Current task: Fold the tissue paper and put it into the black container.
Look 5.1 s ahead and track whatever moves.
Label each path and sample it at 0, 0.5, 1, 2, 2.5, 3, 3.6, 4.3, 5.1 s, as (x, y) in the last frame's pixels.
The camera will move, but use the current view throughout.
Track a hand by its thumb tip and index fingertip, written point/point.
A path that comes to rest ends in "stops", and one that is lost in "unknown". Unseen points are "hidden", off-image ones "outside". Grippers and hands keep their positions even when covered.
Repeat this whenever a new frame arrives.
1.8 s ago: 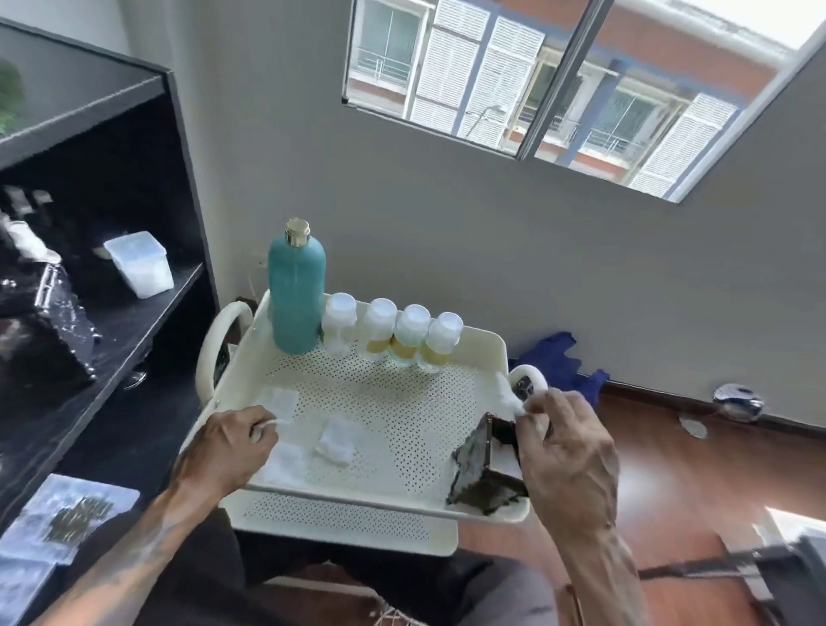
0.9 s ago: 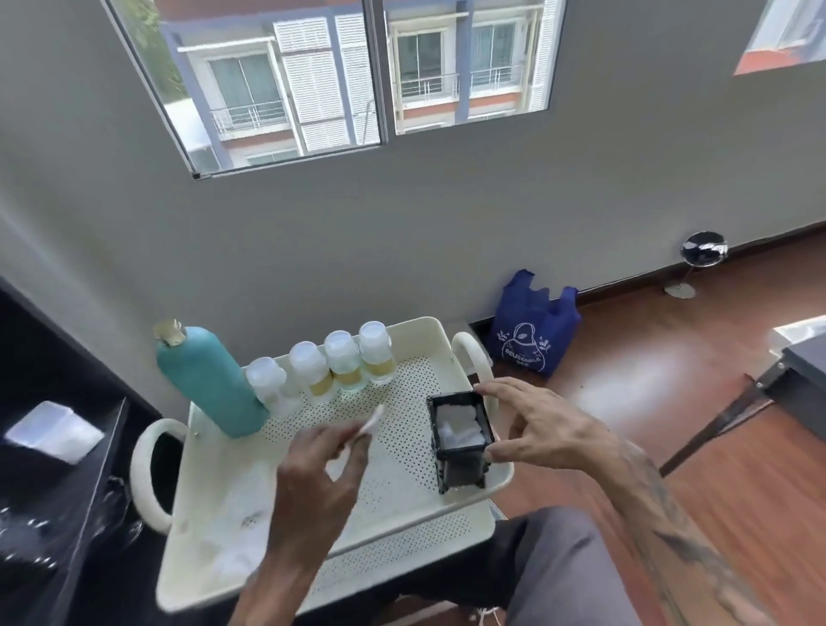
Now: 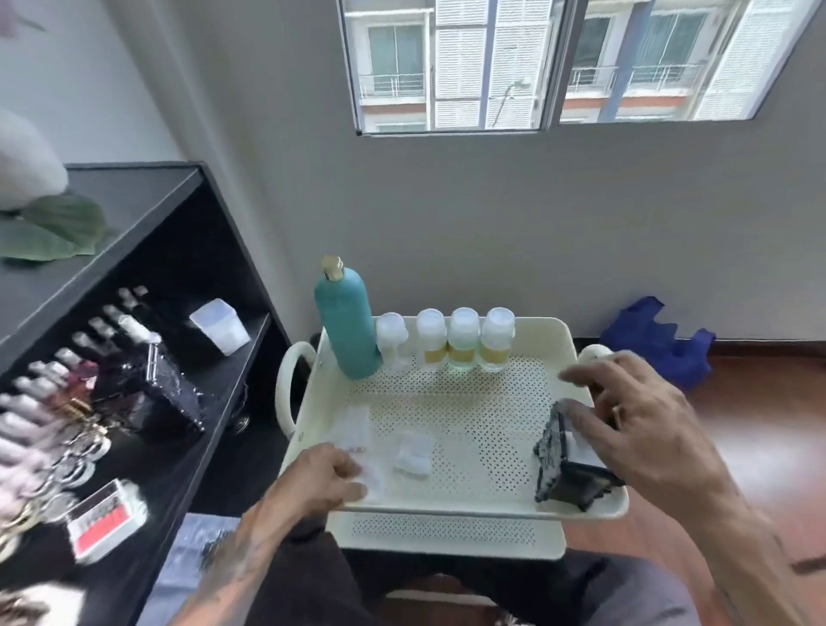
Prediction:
white tissue square: (414, 453) (415, 448) (442, 425) (571, 416) (583, 443) (588, 444) hidden hidden hidden
white tissue square: (368, 475) (360, 465) (367, 468) (369, 467) (361, 461) (366, 436) (594, 435) (585, 440) (585, 440)
white tissue square: hidden hidden hidden hidden (372, 469) (372, 469) (372, 469) (372, 469) (397, 439)
left hand: (363, 490)/(358, 479) (373, 480)/(366, 462) (374, 478)/(365, 464) (371, 477)/(362, 468) (368, 464)/(360, 463) (362, 442)/(358, 436) (587, 434)/(576, 407) (339, 457)/(345, 453) (359, 464)/(346, 487)
right hand: (561, 404)/(558, 379) (416, 448)/(421, 445) (449, 436)/(440, 420) (579, 390)/(565, 387) (585, 420)/(584, 423) (606, 446)/(593, 393) (602, 474)/(597, 397) (577, 424)/(570, 391) (412, 442)/(410, 447)

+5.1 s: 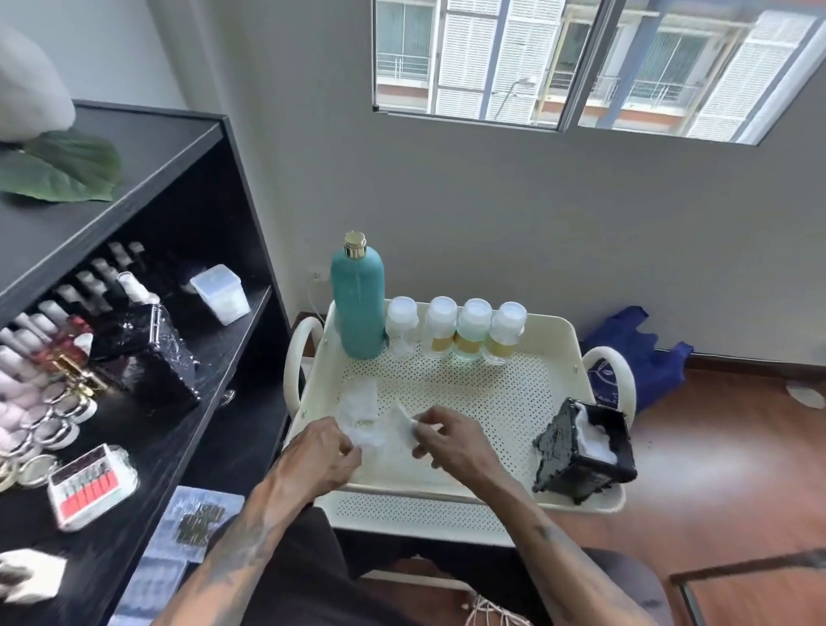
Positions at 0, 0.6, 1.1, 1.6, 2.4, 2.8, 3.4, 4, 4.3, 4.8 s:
white tissue square: (404, 423) (590, 428) (597, 457) (591, 453) (582, 445) hidden hidden hidden hidden hidden
white tissue square: (363, 439) (369, 440) (369, 439) (370, 440) (531, 374) (592, 437) (595, 438) (592, 446) (584, 445) (584, 445)
left hand: (361, 445)/(346, 468) (360, 452)/(353, 463) (362, 451)/(356, 460) (364, 451)/(356, 461) (529, 398)/(533, 399) (593, 440)/(572, 446) (599, 415)/(592, 416) (603, 459)/(568, 479) (568, 430)/(563, 449) (373, 426)/(370, 416)
right hand: (418, 427)/(415, 432) (613, 430)/(591, 419) (620, 447)/(580, 449) (576, 466)/(555, 455) (597, 482)/(582, 400) (593, 480)/(583, 401) (594, 480)/(582, 404) (595, 478)/(582, 400) (593, 481)/(579, 399) (417, 414)/(426, 395)

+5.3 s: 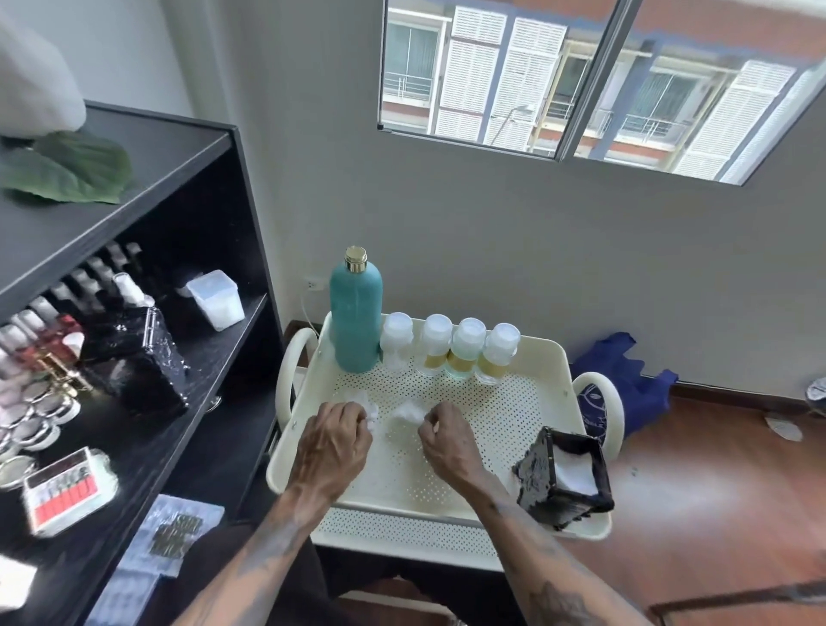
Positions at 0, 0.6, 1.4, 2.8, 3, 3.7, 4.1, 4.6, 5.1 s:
white tissue square: (410, 414) (406, 448) (564, 465) (567, 468) (567, 468) hidden hidden hidden hidden
white tissue square: (369, 413) hidden hidden (349, 443) (389, 420) (583, 472) (568, 473) stops
white tissue square: hidden hidden (388, 433) (388, 433) (388, 433) (388, 433) (388, 433) (388, 433) (367, 428)
left hand: (363, 424)/(364, 428) (382, 435)/(393, 403) (366, 433)/(365, 429) (346, 428)/(351, 406) (393, 406)/(394, 400) (566, 452)/(575, 436) (565, 489)/(562, 486) (372, 439)/(376, 416) (359, 439)/(359, 444)
right hand: (425, 420)/(427, 426) (418, 457)/(414, 442) (582, 468)/(568, 461) (579, 507)/(566, 421) (592, 516)/(577, 424) (578, 507)/(572, 426) (578, 508)/(571, 427) (568, 446)/(571, 400) (420, 455)/(412, 441)

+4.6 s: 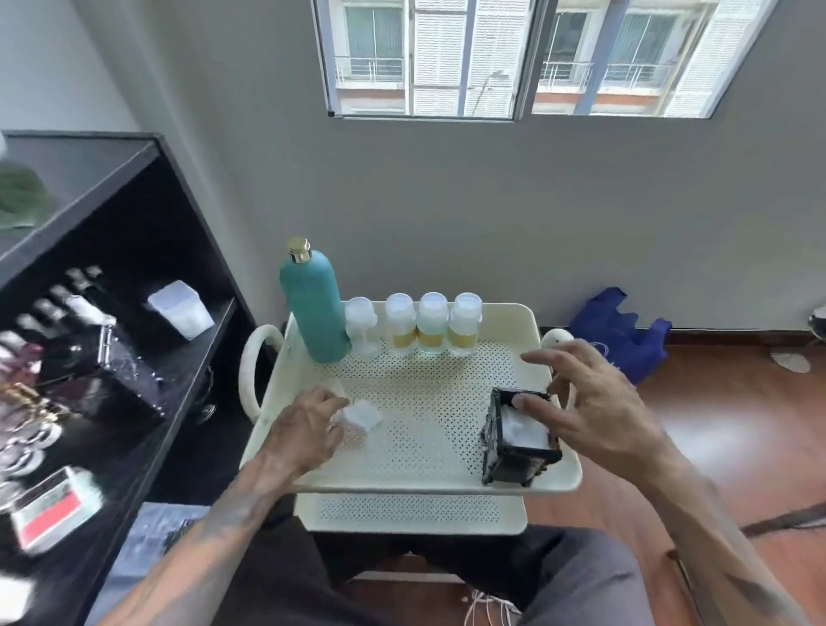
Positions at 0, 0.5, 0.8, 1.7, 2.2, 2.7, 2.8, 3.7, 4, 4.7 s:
white tissue square: (361, 416) (338, 414) (321, 415) (334, 425) (333, 430) (333, 430) (332, 430) (536, 411) (525, 423) (525, 430)
white tissue square: (330, 390) (330, 390) (334, 396) (530, 381) (526, 409) (523, 418) (524, 420) (525, 441) hidden hidden
left hand: (344, 424)/(348, 401) (329, 425)/(331, 430) (311, 424)/(312, 424) (319, 431)/(320, 433) (319, 432)/(321, 440) (320, 431)/(320, 440) (321, 431)/(320, 439) (524, 407)/(519, 406) (508, 410)/(498, 398) (499, 425)/(530, 422)
right hand: (515, 403)/(518, 358) (394, 433)/(387, 421) (346, 407)/(342, 392) (545, 403)/(546, 395) (535, 409)/(527, 408) (533, 417)/(531, 413) (524, 403)/(525, 397) (531, 460)/(538, 387) stops

